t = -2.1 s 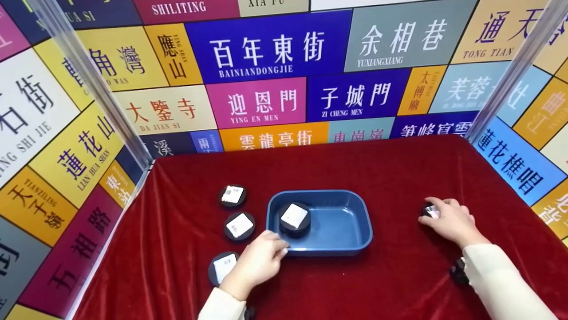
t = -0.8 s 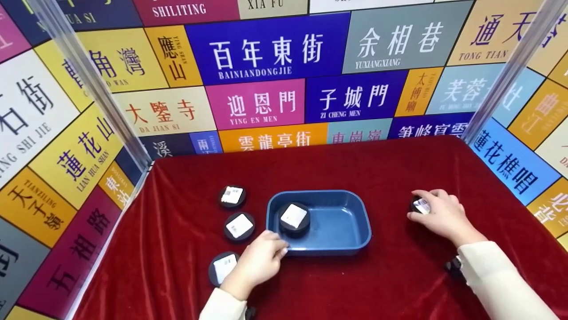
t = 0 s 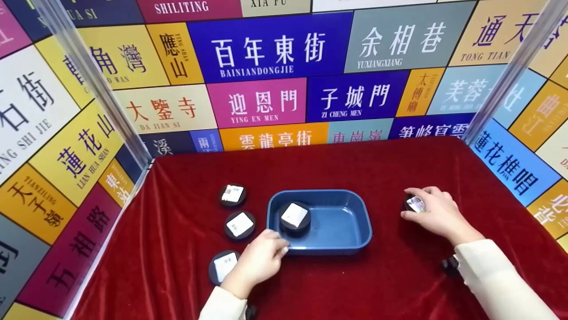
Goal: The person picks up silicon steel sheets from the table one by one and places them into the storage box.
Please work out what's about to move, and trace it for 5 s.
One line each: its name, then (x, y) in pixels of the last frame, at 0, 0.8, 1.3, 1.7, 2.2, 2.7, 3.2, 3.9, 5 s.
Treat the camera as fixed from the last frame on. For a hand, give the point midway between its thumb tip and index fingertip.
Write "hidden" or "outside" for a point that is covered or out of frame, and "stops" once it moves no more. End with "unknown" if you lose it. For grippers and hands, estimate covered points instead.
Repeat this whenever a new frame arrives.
black round silicon steel sheet stack with white label: (414, 205) (403, 205) (394, 204) (389, 205) (383, 204) (372, 205) (367, 205) (359, 208) (342, 206)
right hand: (408, 198) (395, 199) (386, 199) (382, 200) (373, 197) (363, 198) (358, 201) (351, 204) (334, 202)

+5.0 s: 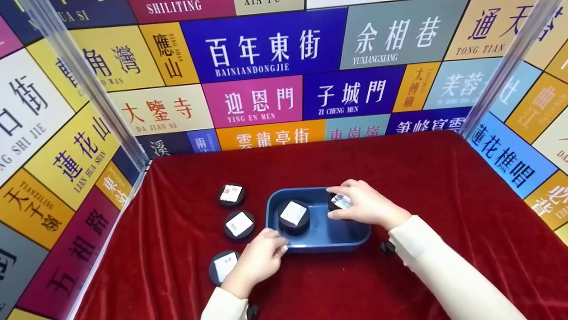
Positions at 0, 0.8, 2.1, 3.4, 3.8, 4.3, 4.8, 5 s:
black round silicon steel sheet stack with white label: (341, 203) (326, 201) (311, 201) (292, 208) stops
right hand: (333, 199) (318, 198) (305, 200) (289, 210) (289, 211) stops

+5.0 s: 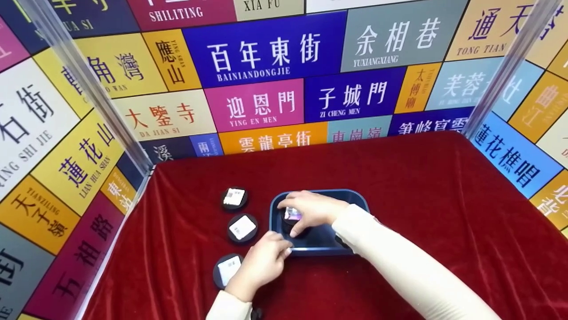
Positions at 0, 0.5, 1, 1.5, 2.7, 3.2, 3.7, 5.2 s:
right hand: (290, 217) (287, 210) (290, 206) (297, 207) (322, 215) (338, 224) (347, 231) (362, 247)

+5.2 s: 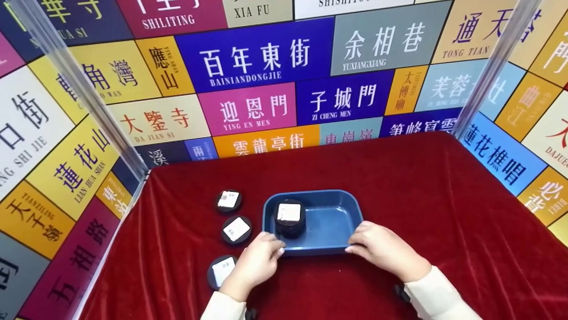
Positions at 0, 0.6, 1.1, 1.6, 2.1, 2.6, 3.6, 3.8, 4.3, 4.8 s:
left hand: (288, 246) (288, 246) (289, 245) (288, 245) (288, 246) (288, 245) (272, 233) (269, 230) (257, 235) (254, 242)

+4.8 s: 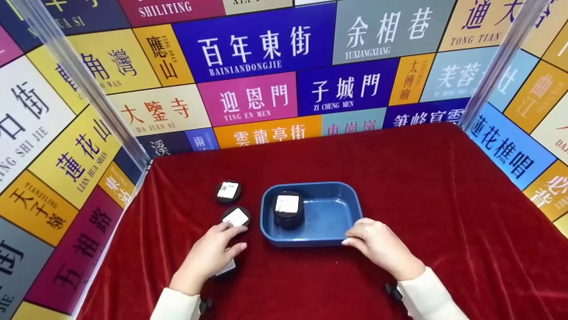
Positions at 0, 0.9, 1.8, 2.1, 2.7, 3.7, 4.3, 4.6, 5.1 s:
black round silicon steel sheet stack with white label: (225, 265) (225, 265) (227, 261) (227, 260) (231, 257) (245, 244) (250, 237) (250, 235) (256, 232)
left hand: (252, 233) (247, 248) (246, 258) (245, 258) (249, 253) (259, 238) (265, 231) (266, 230) (271, 228)

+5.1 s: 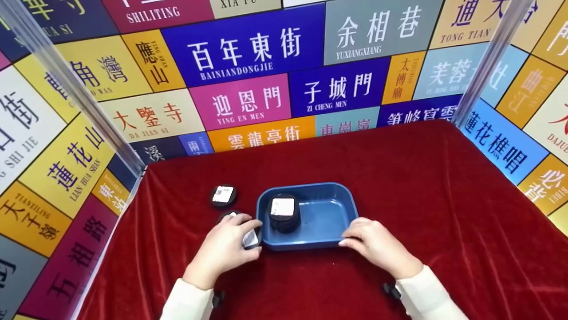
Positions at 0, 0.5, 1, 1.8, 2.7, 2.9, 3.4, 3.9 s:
black round silicon steel sheet stack with white label: (248, 237) (254, 235) (260, 232) (277, 225) (287, 221) (290, 220) (298, 220) (306, 219)
left hand: (266, 231) (270, 229) (277, 227) (295, 221) (306, 218) (307, 217) (316, 218) (324, 216)

